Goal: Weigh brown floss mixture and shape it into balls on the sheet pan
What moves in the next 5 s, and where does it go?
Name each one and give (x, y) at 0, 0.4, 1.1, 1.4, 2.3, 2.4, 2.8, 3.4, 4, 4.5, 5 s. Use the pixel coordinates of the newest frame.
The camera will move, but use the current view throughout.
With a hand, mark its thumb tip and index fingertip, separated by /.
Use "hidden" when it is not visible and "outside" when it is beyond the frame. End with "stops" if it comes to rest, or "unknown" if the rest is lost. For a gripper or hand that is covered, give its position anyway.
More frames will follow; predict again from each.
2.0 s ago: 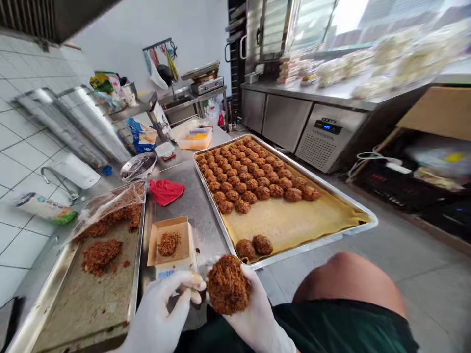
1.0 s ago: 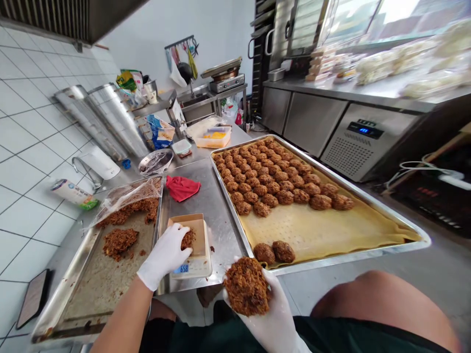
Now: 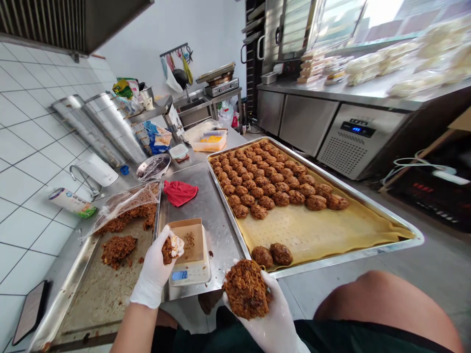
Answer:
brown floss ball: (169, 251) (173, 258) (172, 256) (176, 262) (174, 263) (171, 267) (178, 263) (176, 268) (182, 278) (176, 273) (182, 280)
left hand: (170, 228)/(175, 239) (186, 248)/(183, 244) (170, 241)/(179, 242) (183, 254)/(181, 246) (170, 245)/(182, 254) (170, 246)/(179, 260) (182, 252)/(183, 250) (177, 247)/(186, 260) (192, 255)/(188, 268) (180, 252)/(184, 260) (191, 256)/(193, 270)

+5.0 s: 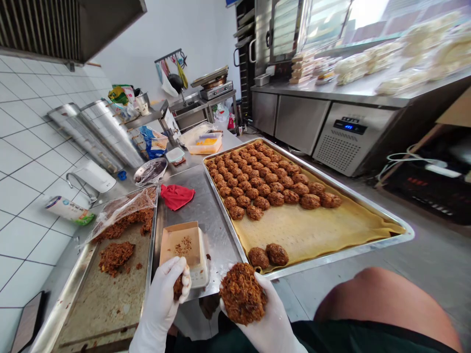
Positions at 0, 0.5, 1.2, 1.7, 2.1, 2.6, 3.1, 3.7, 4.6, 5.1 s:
large lump of brown floss mixture: (242, 293) (238, 307) (240, 312) (246, 308) (251, 309) (250, 309) (249, 311) (210, 301) (216, 312) (216, 312)
brown floss ball: (178, 284) (177, 281) (186, 274) (192, 280) (209, 268) (299, 250) (294, 249) stops
left hand: (186, 260)/(188, 274) (172, 253)/(186, 275) (192, 256)/(199, 262) (203, 257)/(208, 264) (241, 265)/(236, 264) (316, 260)/(327, 252) (208, 239)/(208, 232) (211, 304)/(200, 281) (216, 301)/(213, 292) (200, 297)/(206, 295)
right hand: (253, 272)/(238, 267) (245, 282)/(229, 282) (247, 285)/(230, 283) (252, 282)/(234, 278) (260, 286)/(232, 286) (253, 292)/(233, 289) (262, 286)/(235, 279) (220, 278)/(206, 265) (223, 290)/(213, 278) (225, 294)/(209, 280)

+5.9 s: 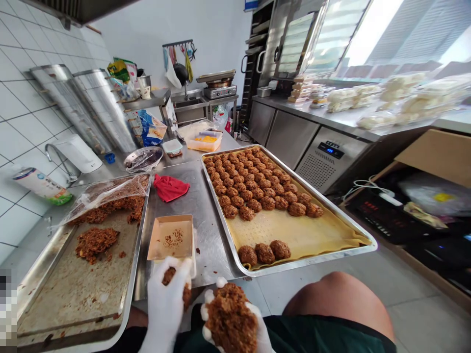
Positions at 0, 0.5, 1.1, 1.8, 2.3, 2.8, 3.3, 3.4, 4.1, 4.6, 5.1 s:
large lump of brown floss mixture: (230, 318) (227, 306) (230, 294) (229, 301) (228, 304) (233, 303) (234, 298) (232, 298) (230, 297) (235, 298) (235, 298)
brown floss ball: (177, 283) (172, 235) (172, 235) (172, 235) (172, 235) (171, 235) (173, 234) (173, 234) (169, 235) (170, 230) (162, 251)
left hand: (185, 261)/(182, 278) (155, 232)/(159, 224) (206, 296)/(218, 282) (208, 302)/(217, 289) (198, 293)/(208, 291) (168, 236)/(167, 232) (143, 235)/(148, 229) (136, 238)/(135, 235) (165, 235)/(169, 227) (175, 231)/(177, 225) (165, 233)/(168, 236)
right hand: (241, 303)/(222, 283) (240, 288)/(224, 272) (245, 273)/(227, 264) (241, 285)/(225, 271) (236, 286)/(221, 275) (243, 284)/(225, 275) (244, 280)/(228, 274) (243, 279)/(227, 272) (241, 278)/(224, 269) stops

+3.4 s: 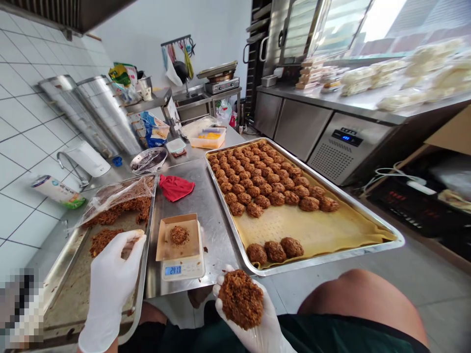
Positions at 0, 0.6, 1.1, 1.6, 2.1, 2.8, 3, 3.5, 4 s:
brown floss ball: (178, 234) (175, 235) (176, 231) (167, 252) (173, 272) (178, 271) (178, 266) (186, 261) (185, 271)
left hand: (142, 240)/(141, 236) (170, 236)/(174, 227) (181, 231)/(183, 225) (170, 234)/(173, 237) (173, 243)/(177, 261) (188, 262)/(181, 251) (190, 259)/(186, 249) (182, 248)/(187, 244) (186, 250)/(189, 254)

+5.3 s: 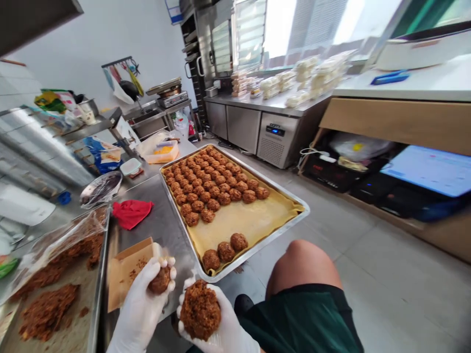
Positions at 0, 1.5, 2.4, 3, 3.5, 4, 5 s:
large lump of brown floss mixture: (200, 310) (193, 314) (189, 318) (187, 311) (179, 312) (181, 318) (178, 304)
brown floss ball: (159, 278) (250, 231) stops
left hand: (169, 265)/(168, 266) (174, 257)/(170, 230) (153, 271)/(148, 262) (160, 310)/(169, 304) (191, 323)/(170, 285) (186, 316)/(185, 294) (175, 300)/(172, 278)
right hand: (206, 284)/(190, 283) (197, 290)/(182, 289) (194, 291)/(178, 290) (194, 292)/(182, 279) (191, 279)/(170, 275) (186, 282)/(171, 287) (180, 290)/(177, 274)

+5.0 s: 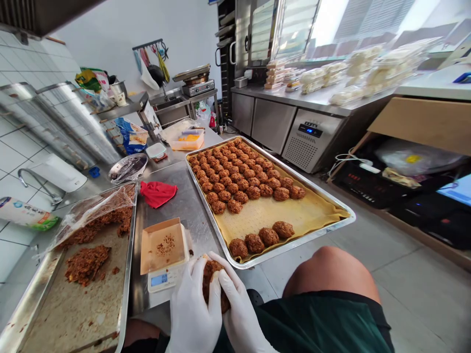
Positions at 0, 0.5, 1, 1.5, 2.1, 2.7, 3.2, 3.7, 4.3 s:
large lump of brown floss mixture: (215, 283) (219, 299) (213, 283) (213, 298) (225, 289) (218, 293) (212, 286) (216, 301) (218, 306)
small portion of brown floss mixture: hidden hidden hidden (197, 296) (157, 251) (165, 244) stops
left hand: (210, 279)/(206, 258) (206, 276)/(210, 283) (200, 278)/(198, 256) (206, 278)/(206, 285) (171, 245)/(168, 249) (169, 272)/(173, 267) (202, 297)/(204, 273) (202, 297)/(212, 279) (198, 293)/(205, 295)
right hand: (219, 270)/(213, 256) (221, 277)/(205, 261) (219, 277)/(213, 254) (215, 277)/(205, 265) (226, 270)/(216, 264) (223, 271)/(207, 264) (215, 266)/(202, 267) (211, 292)/(199, 280) (214, 295)/(205, 293)

